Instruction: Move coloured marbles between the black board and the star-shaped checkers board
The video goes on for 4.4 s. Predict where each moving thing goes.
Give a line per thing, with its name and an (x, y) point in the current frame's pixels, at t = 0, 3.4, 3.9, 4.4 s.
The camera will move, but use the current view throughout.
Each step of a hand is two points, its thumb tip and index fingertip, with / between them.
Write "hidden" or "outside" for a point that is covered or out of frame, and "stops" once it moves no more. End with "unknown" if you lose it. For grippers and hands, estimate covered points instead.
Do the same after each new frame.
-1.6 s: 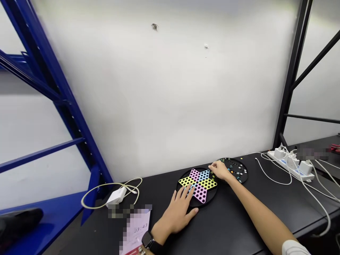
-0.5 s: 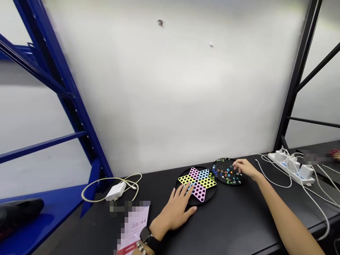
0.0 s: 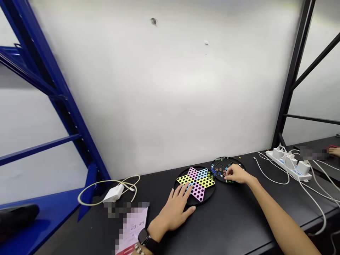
right hand: (227, 178)/(228, 179) (234, 161)/(234, 163) (234, 163)/(233, 163) (228, 168)/(226, 165)

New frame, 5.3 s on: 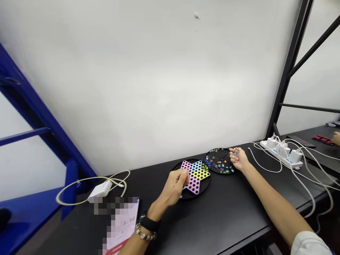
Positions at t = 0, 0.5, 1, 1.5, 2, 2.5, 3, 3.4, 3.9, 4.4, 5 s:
handful of light blue marbles: (235, 154) hidden hidden hidden hidden hidden hidden hidden hidden hidden (203, 185)
left hand: (189, 169)/(187, 186) (187, 179)/(183, 193) (192, 183)/(189, 199) (197, 186)/(194, 203) (198, 187)/(195, 203) (198, 187)/(195, 202) (194, 185)/(190, 198) (195, 187)/(192, 199) (195, 187)/(192, 199) (195, 188)/(192, 199) (198, 189)/(192, 202)
right hand: (234, 147)/(233, 150) (228, 165)/(234, 166) (225, 167)/(229, 167) (227, 150)/(230, 155) (223, 154)/(223, 159) (219, 164)/(219, 165) (212, 156)/(216, 164) (195, 176)/(200, 181) (195, 178)/(199, 181) (193, 179)/(195, 180) (222, 161)/(219, 159)

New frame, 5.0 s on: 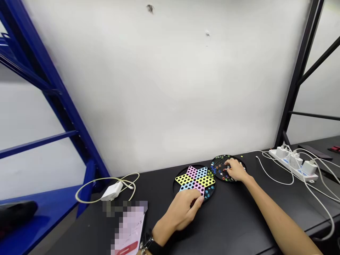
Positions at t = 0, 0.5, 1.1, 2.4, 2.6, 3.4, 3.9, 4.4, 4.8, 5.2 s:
right hand: (228, 168)/(225, 165) (223, 166)/(222, 166) (218, 165)/(216, 165) (219, 172)/(216, 172) (230, 163)/(226, 161) (217, 165)/(213, 165) (224, 151)/(225, 151) (213, 169)/(214, 169) (219, 156)/(220, 161) (224, 170)/(229, 173)

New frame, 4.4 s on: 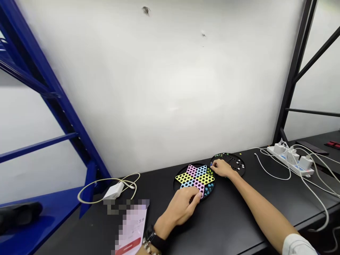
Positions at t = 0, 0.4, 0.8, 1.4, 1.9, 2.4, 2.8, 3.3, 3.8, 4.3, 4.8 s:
handful of orange marbles: hidden hidden hidden hidden (228, 157) hidden hidden hidden hidden hidden (198, 167)
left hand: (201, 190)/(197, 202) (201, 191)/(196, 203) (201, 191)/(196, 203) (201, 191)/(196, 203) (206, 196)/(200, 208) (207, 197)/(201, 209) (206, 196)/(201, 208) (205, 195)/(200, 207) (207, 200)/(202, 211) (207, 198)/(201, 210) (206, 196)/(200, 208)
right hand: (212, 166)/(213, 167) (218, 154)/(219, 158) (223, 167)/(228, 170) (226, 172)/(230, 173) (226, 146)/(227, 153) (223, 175)/(225, 174) (220, 164)/(223, 166) (196, 153)/(198, 160) (192, 160)/(193, 162) (194, 167)/(195, 168) (212, 156)/(213, 153)

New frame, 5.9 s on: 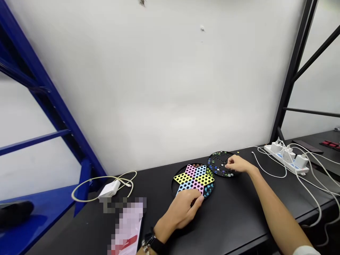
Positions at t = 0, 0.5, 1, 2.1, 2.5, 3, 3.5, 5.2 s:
left hand: (203, 195)/(198, 208) (203, 195)/(199, 208) (206, 199)/(201, 211) (179, 184)/(181, 193) (181, 182)/(182, 191) (181, 182)/(180, 192) (182, 183)/(182, 193) (180, 187)/(179, 200)
right hand: (226, 166)/(231, 169) (227, 173)/(229, 174) (223, 166)/(227, 174) (181, 190)/(184, 189) (226, 156)/(223, 150) (219, 156)/(215, 154) (223, 146)/(221, 147) (174, 219)/(168, 209)

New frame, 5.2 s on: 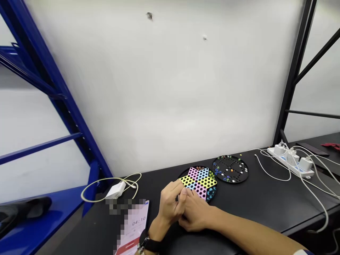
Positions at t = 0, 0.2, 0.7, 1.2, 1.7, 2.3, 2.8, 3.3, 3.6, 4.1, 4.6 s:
left hand: (184, 188)/(183, 202) (184, 188)/(183, 201) (186, 189)/(185, 202) (189, 191)/(188, 204) (189, 188)/(186, 201) (189, 188)/(187, 200) (189, 187)/(187, 200) (190, 188)/(188, 197) (190, 196)/(190, 200) (191, 192)/(190, 197) (193, 193)/(191, 198)
right hand: (177, 221)/(172, 211) (176, 228)/(169, 214) (222, 160)/(224, 152) (227, 160)/(226, 157) (225, 160)/(224, 160) (183, 208)/(184, 203) (184, 208)/(187, 206) unknown

